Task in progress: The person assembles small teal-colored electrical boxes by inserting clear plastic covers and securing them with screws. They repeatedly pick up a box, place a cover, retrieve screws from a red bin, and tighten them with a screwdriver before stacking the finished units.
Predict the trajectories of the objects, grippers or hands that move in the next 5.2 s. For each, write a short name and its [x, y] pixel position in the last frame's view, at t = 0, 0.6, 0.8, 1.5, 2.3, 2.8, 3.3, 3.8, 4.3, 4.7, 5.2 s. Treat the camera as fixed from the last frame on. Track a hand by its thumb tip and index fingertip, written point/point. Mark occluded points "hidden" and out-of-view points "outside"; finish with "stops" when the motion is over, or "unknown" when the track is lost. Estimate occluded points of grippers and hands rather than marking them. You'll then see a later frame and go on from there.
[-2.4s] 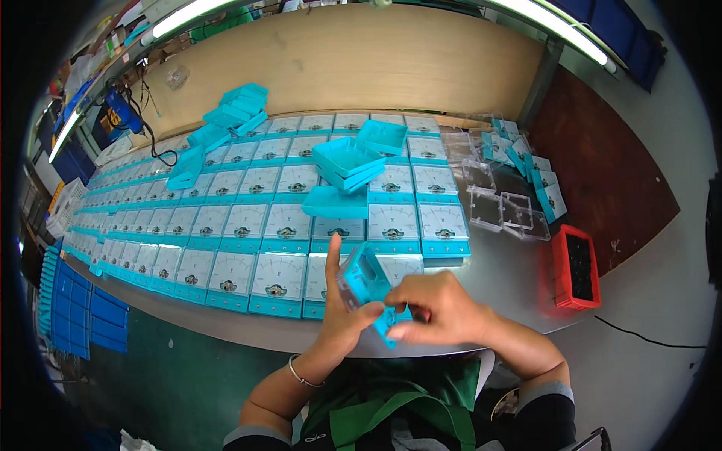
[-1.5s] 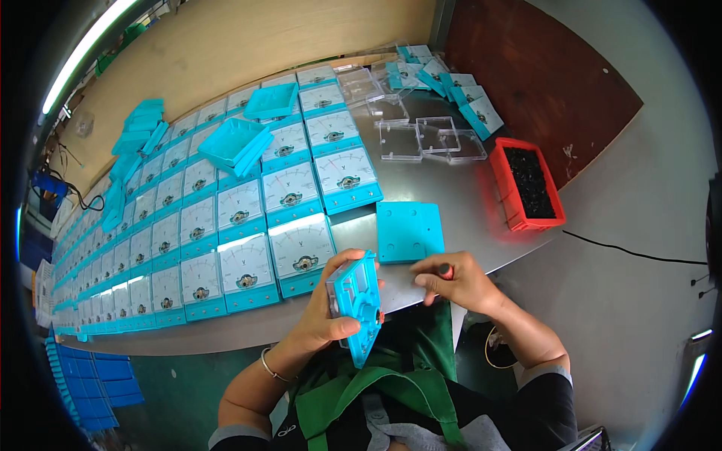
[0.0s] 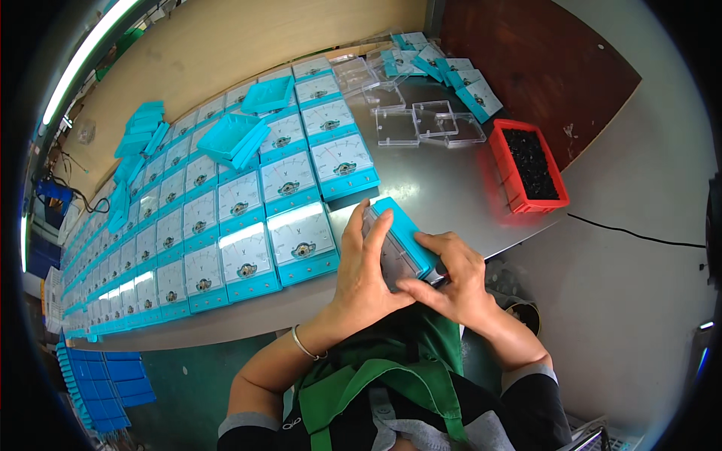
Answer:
teal voltmeter with white dial: [390, 248] [363, 213] stops
red-handled screwdriver: [442, 274] [446, 257] [447, 252] [453, 222] [431, 204] [455, 208] [468, 211] [462, 225] [455, 240] [450, 253] [442, 251]
teal voltmeter with white dial: [479, 99] [482, 95] [484, 97] [381, 237] [370, 243] [389, 288] [435, 315] [437, 298] stops
clear plastic cover: [396, 126] [396, 126] [396, 126] [396, 126] [396, 126] [405, 155] [439, 206] [432, 233] stops
small black screw: hidden hidden hidden hidden hidden hidden hidden hidden [501, 189] [432, 252] [430, 256]
left hand: [416, 284]/[377, 210] [373, 267]/[388, 226] [375, 271]/[384, 227] [373, 253]/[383, 236] [378, 266]/[383, 252] [388, 314]/[394, 295] [417, 337]/[428, 310] [418, 321]/[434, 295] [417, 323]/[430, 295] [420, 315]/[423, 292] [419, 316]/[427, 291]
right hand: [409, 274]/[421, 225] [443, 114]/[462, 115] [445, 105]/[469, 111] [475, 201]/[454, 193] [444, 167]/[433, 161] [421, 180]/[423, 177] [462, 219]/[459, 200] [529, 177]/[528, 171] [505, 199]/[504, 192] [444, 259]/[439, 249] [439, 258]/[440, 251]

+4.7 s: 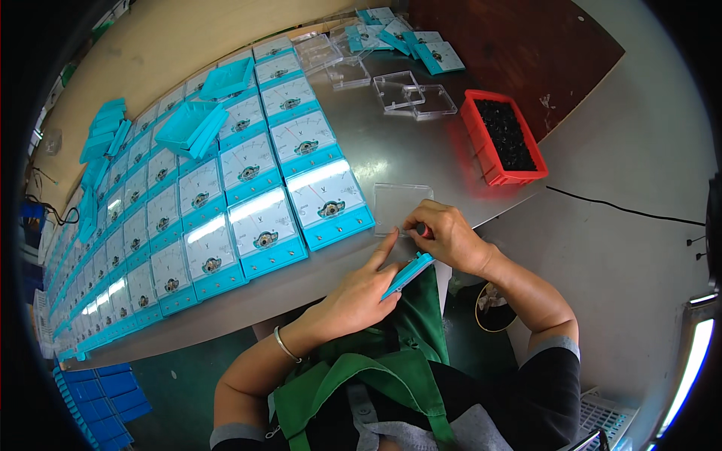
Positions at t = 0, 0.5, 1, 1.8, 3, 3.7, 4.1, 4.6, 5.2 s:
red-handled screwdriver: [423, 230] [414, 228] [425, 206] [441, 208] [432, 227] hidden hidden hidden [378, 242]
teal voltmeter with white dial: [407, 275] [410, 278] [414, 277] [409, 279] [336, 247] [337, 249] [361, 265] [363, 265] [301, 236]
clear plastic cover: [403, 209] [403, 209] [403, 209] [403, 209] [373, 226] [335, 238] [361, 253] [363, 253] [295, 227]
left hand: [396, 298]/[398, 273] [395, 299]/[402, 272] [396, 300]/[406, 270] [392, 301]/[403, 275] [311, 253]/[335, 238] [305, 245]/[338, 235] [347, 295]/[355, 254] [347, 291]/[358, 254] [289, 270]/[282, 221]
right hand: [417, 236]/[411, 227] [412, 236]/[413, 228] [406, 218]/[411, 202] [433, 185]/[425, 182] [401, 258]/[394, 197] [361, 278]/[341, 226] [376, 277]/[367, 262] [367, 293]/[364, 281] [343, 259]/[340, 248]

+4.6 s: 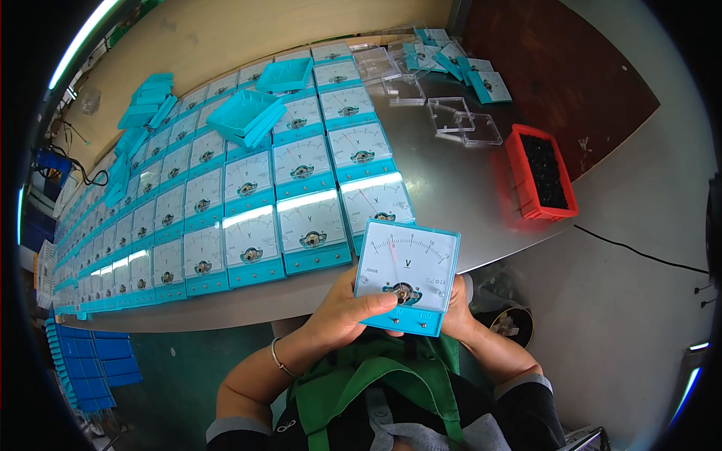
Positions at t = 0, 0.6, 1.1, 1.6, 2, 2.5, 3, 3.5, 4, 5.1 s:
red-handled screwdriver: hidden [429, 257] [486, 233] [524, 217] [491, 223] [470, 250] [437, 287] [479, 217] [381, 52] hidden
teal voltmeter with white dial: [406, 276] [336, 239] [243, 249] [325, 263] [374, 270] [343, 267] [382, 260] [415, 226] [272, 200] [360, 110]
clear plastic cover: [408, 265] [348, 231] [226, 246] [300, 261] [347, 262] [327, 262] [372, 260] [419, 217] [268, 184] [358, 95]
teal plastic back casing: [243, 113] [243, 113] [242, 112] [474, 177] [448, 197] [396, 251] [407, 253] [349, 244] [291, 234] [363, 136]
bunch of clear plastic covers: [376, 64] [376, 64] [376, 64] [376, 64] [376, 64] [376, 64] [376, 64] [376, 64] [371, 58] [424, 117]
left hand: [393, 298]/[402, 265] [341, 271]/[335, 222] [237, 270]/[229, 198] [329, 299]/[324, 203] [371, 298]/[363, 206] [362, 286]/[344, 205] [408, 319]/[373, 213] [408, 295]/[419, 234] [274, 241]/[251, 184] [329, 141]/[350, 88]
right hand: [403, 303]/[403, 292] [395, 267]/[390, 257] [256, 139]/[251, 125] [509, 176]/[504, 181] [451, 221]/[471, 178] [423, 273]/[398, 221] [406, 326]/[398, 237] [447, 203]/[425, 184] [368, 55]/[372, 50] [392, 101]/[392, 97]

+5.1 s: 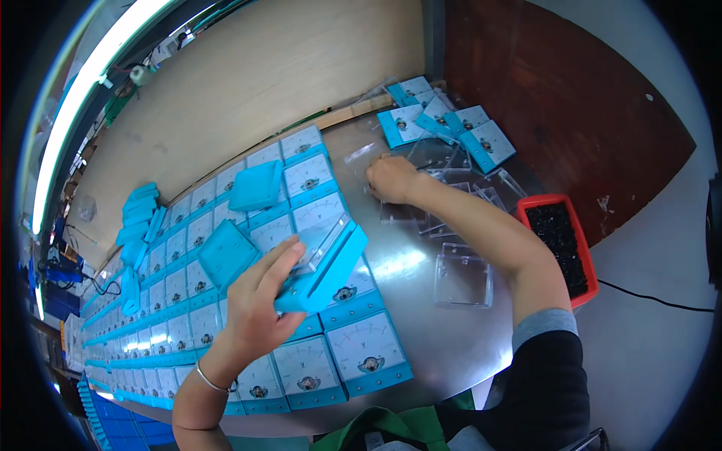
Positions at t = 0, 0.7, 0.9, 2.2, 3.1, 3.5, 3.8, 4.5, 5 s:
red-handled screwdriver: hidden hidden hidden [466, 408] [542, 297] [539, 279] [504, 321] [458, 333] [564, 237]
teal voltmeter with white dial: [320, 264] [349, 139] [350, 133] [345, 136] stops
clear plastic cover: [315, 244] [346, 132] [348, 127] [342, 130] stops
teal voltmeter with white dial: [487, 145] [487, 139] [486, 133] [416, 397] [408, 411] [423, 416] [423, 418] [458, 417] [459, 408]
clear plastic cover: [463, 281] [463, 281] [463, 281] [463, 281] [463, 281] [463, 281] [460, 299] [462, 363] [447, 349]
bunch of clear plastic covers: [415, 203] [428, 194] stops
left hand: [300, 294]/[302, 243] [348, 163]/[350, 131] [347, 155]/[346, 123] [409, 395]/[416, 370] [405, 425]/[409, 401] [419, 428]/[421, 404] [416, 432]/[420, 411] [426, 427]/[444, 413] [436, 417]/[461, 394]
right hand: [377, 187]/[377, 180] [481, 159]/[484, 152] [483, 148]/[486, 146] [502, 382]/[483, 379] [529, 266]/[515, 262] [518, 253]/[507, 245] [477, 321]/[477, 317] [461, 334]/[446, 325] [557, 244]/[557, 239]

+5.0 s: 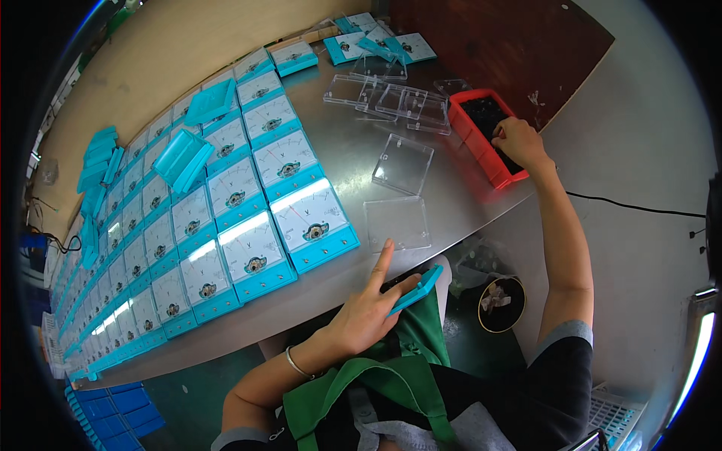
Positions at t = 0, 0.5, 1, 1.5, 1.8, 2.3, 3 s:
red-handled screwdriver: [502, 135] [495, 165] [423, 246] [419, 237] [406, 220] [428, 222] [423, 227]
small black screw: hidden [464, 162] [399, 247] [400, 249] [399, 249] [396, 250] hidden
left hand: [394, 310]/[416, 278] [383, 318]/[403, 289] [387, 313]/[405, 290] [386, 312]/[401, 296] [386, 314]/[401, 296] [380, 313]/[394, 297] [392, 320]/[401, 296]
right hand: [495, 141]/[496, 137] [471, 171]/[469, 161] [409, 252]/[408, 244] [410, 254]/[407, 243] [405, 248]/[402, 221] [420, 193]/[409, 185] [413, 221]/[401, 222]

